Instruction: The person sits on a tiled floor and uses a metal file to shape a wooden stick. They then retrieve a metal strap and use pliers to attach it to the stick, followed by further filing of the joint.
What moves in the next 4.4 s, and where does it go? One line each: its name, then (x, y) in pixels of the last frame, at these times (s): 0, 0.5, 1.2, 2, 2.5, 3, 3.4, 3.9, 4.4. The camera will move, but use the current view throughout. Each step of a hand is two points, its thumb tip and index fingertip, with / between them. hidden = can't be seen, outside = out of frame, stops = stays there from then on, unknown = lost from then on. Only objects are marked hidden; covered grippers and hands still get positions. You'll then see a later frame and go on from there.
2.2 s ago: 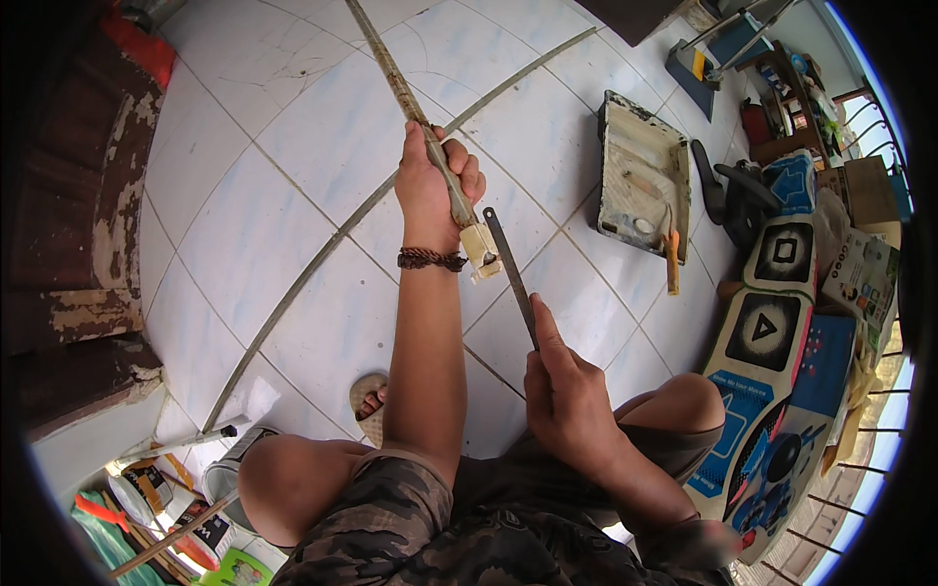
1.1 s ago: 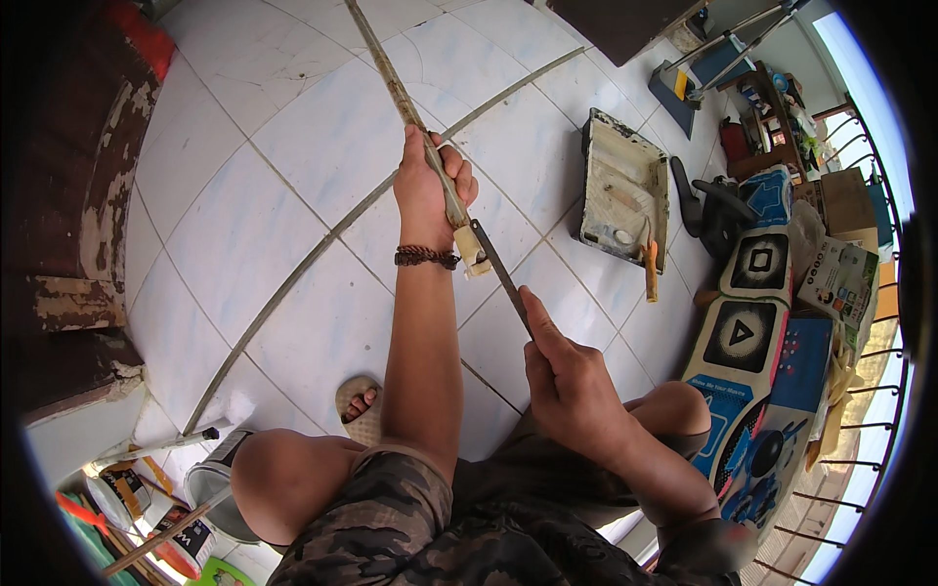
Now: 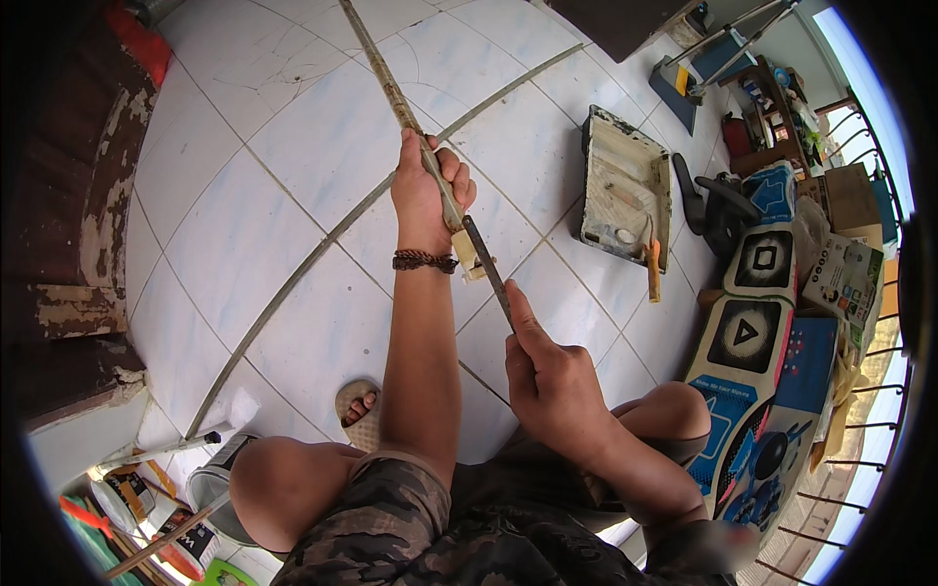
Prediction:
long stick with cream end piece: (407, 122) (406, 123) (411, 123) (398, 127) (407, 127) (413, 131) (403, 139) stops
flat dark metal file blade: (495, 280) (497, 284) (495, 281) (479, 276) (491, 281) (493, 279) (474, 267) (473, 258) (471, 259)
left hand: (404, 133)/(437, 143) (401, 131)/(433, 144) (405, 137)/(436, 151) (402, 143)/(428, 160) (404, 143)/(432, 161) (403, 144)/(434, 161) (396, 148)/(425, 166) (401, 153)/(428, 169) (401, 156)/(428, 173)
right hand: (516, 353)/(519, 284) (517, 360)/(521, 289) (510, 351)/(508, 278) (498, 347)/(502, 274) (502, 350)/(507, 278) (494, 345)/(506, 270) (498, 347)/(499, 277) (487, 338)/(495, 269) (492, 339)/(496, 272)

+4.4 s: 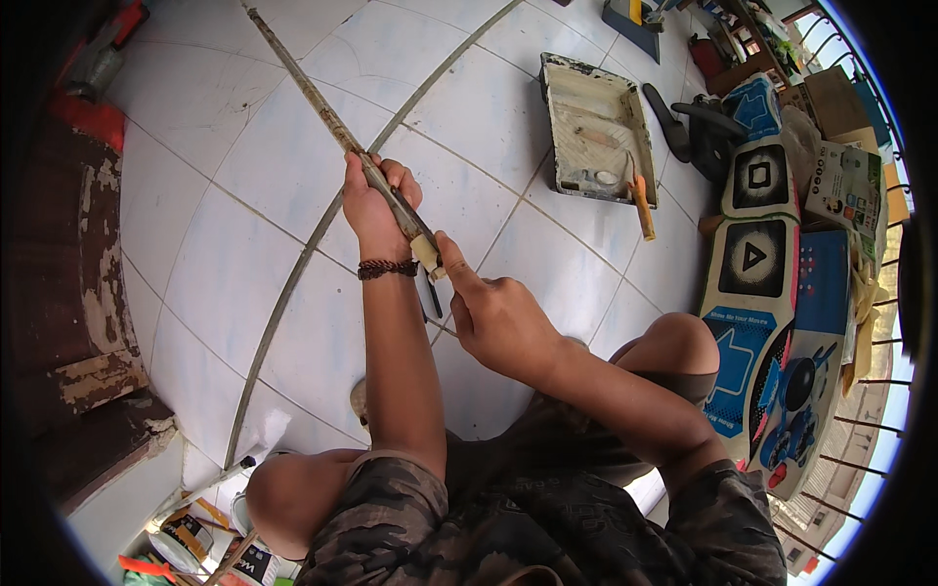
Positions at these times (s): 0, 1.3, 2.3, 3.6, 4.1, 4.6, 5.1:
long stick with cream end piece: (344, 139) (350, 149) (348, 153) (329, 153) (333, 147) (338, 149) (342, 153)
flat dark metal file blade: (431, 239) (440, 258) (459, 301) (489, 285) (454, 300) (448, 296) (436, 263)
left hand: (346, 154)/(375, 163) (348, 156)/(379, 165) (345, 166)/(378, 174) (317, 154)/(350, 161) (323, 150)/(356, 157) (331, 155)/(364, 160) (336, 164)/(370, 171)
right hand: (471, 315)/(459, 246) (469, 315)/(458, 243) (493, 366)/(476, 300) (517, 346)/(509, 319) (495, 313)/(490, 371) (478, 310)/(498, 367) (460, 284)/(478, 350)

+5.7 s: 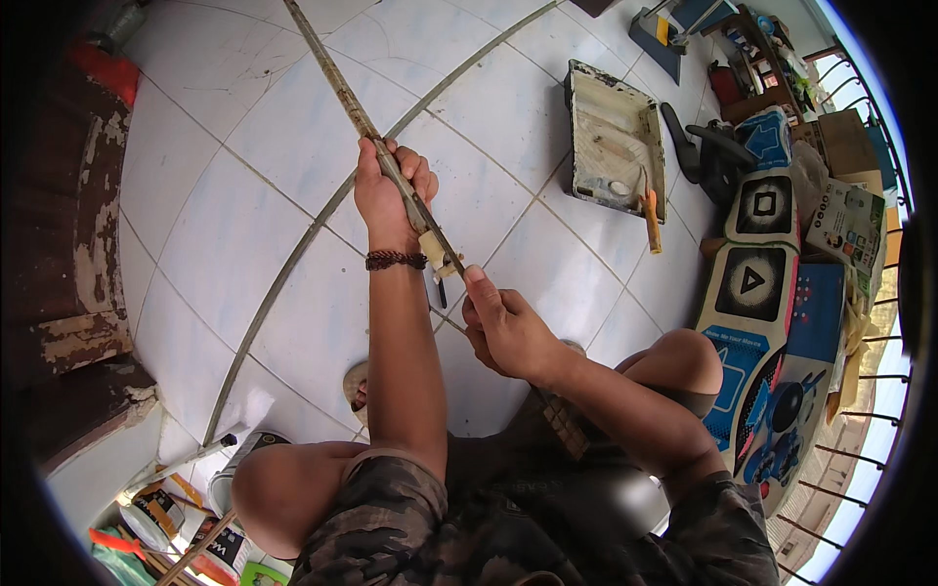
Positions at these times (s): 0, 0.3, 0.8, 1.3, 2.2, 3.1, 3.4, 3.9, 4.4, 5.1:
long stick with cream end piece: (366, 129) (368, 130) (366, 135) (370, 138) (357, 142) (357, 135) (360, 134) (367, 134) (366, 139) (378, 145)
flat dark metal file blade: (453, 256) (469, 293) (471, 299) (476, 313) (456, 331) (477, 271) (454, 266) (446, 261) (440, 248) (464, 272)
right hand: (481, 286)/(495, 346) (483, 283)/(499, 346) (483, 304)/(501, 370) (485, 318)/(500, 385) (482, 321)/(501, 380) (492, 337)/(489, 289) (479, 339)/(477, 263) (480, 342)/(473, 265) (476, 332)/(469, 260) (475, 317)/(472, 246)

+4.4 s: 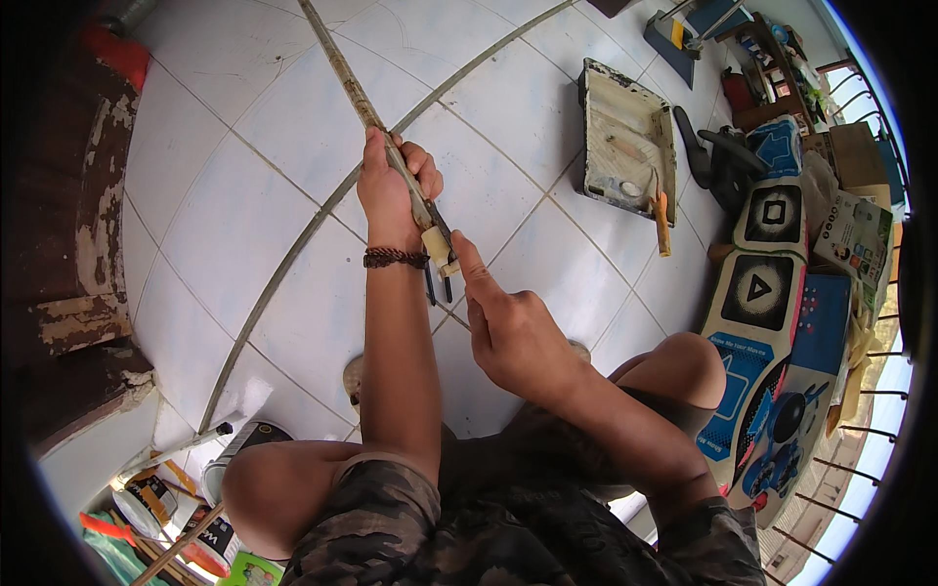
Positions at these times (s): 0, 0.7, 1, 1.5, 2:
flat dark metal file blade: (446, 234) (470, 260) (450, 223) (445, 232) (445, 224)
right hand: (481, 323)/(475, 248) (480, 308)/(479, 233) (481, 299)/(470, 232) (481, 315)/(470, 249) (479, 302)/(472, 236)

